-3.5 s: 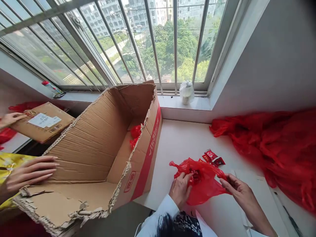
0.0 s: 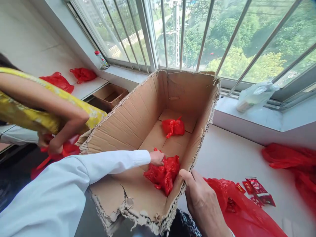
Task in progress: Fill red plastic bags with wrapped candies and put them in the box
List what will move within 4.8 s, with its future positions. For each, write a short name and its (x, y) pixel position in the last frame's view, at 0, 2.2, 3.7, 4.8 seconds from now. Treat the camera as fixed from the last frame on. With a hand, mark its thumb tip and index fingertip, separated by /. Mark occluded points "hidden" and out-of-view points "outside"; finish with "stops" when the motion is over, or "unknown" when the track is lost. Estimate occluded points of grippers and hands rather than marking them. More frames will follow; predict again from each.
red plastic bag of candies: (239, 211) (239, 211) (255, 214) (244, 215)
large torn cardboard box: (156, 145) (150, 116) (140, 115) (140, 115)
knotted red plastic bag: (163, 173) (148, 153) stops
left hand: (162, 167)/(162, 161) (191, 122)/(189, 122) (259, 218)/(264, 183) outside/(204, 213)
right hand: (189, 183)/(179, 175) (186, 172)/(182, 163) outside outside

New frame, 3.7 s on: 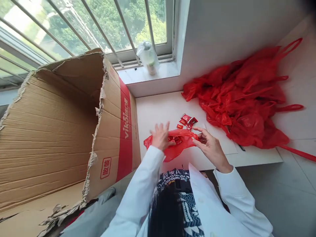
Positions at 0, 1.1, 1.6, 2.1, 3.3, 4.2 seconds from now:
red plastic bag of candies: (175, 143) (172, 149) (172, 145) (169, 151) (164, 167) (169, 160)
left hand: (175, 144)/(170, 122) (165, 177)/(157, 168) (159, 142)/(161, 139) (155, 150)/(156, 145) unknown
right hand: (194, 139)/(193, 129) (191, 147)/(190, 140) (193, 150)/(190, 141) (195, 150)/(188, 146) (162, 173)/(154, 171) (175, 155)/(171, 157)

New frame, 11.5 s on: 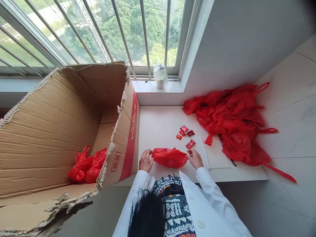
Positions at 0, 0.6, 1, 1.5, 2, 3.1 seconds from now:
red plastic bag of candies: (169, 157) (170, 152) (173, 149) (175, 147) (168, 145) (173, 143)
left hand: (152, 158)/(154, 153) (159, 145)/(160, 145) (165, 142)/(164, 138) (156, 143)/(159, 139) (160, 141)/(160, 139) (159, 149)/(159, 139)
right hand: (187, 155)/(187, 152) (182, 144)/(180, 144) (181, 142)/(181, 144) (190, 137)/(190, 140) (172, 142)/(169, 145) (188, 153)/(184, 135)

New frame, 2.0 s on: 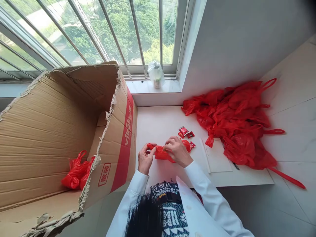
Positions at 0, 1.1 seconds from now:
red plastic bag of candies: (164, 152) (170, 148)
left hand: (156, 147)/(156, 145) (155, 155)/(155, 144)
right hand: (168, 148)/(165, 151) (186, 159)/(183, 139)

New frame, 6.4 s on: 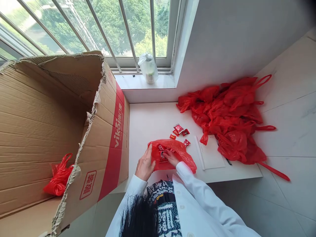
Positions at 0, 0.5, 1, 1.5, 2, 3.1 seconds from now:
red plastic bag of candies: (170, 154) (170, 154) (171, 153) (172, 152) (170, 150) (164, 149)
left hand: (152, 161)/(152, 142) (153, 161)/(153, 143) (151, 162)/(155, 143) (153, 161)/(155, 142) (151, 159)/(149, 140) (147, 154)/(147, 135)

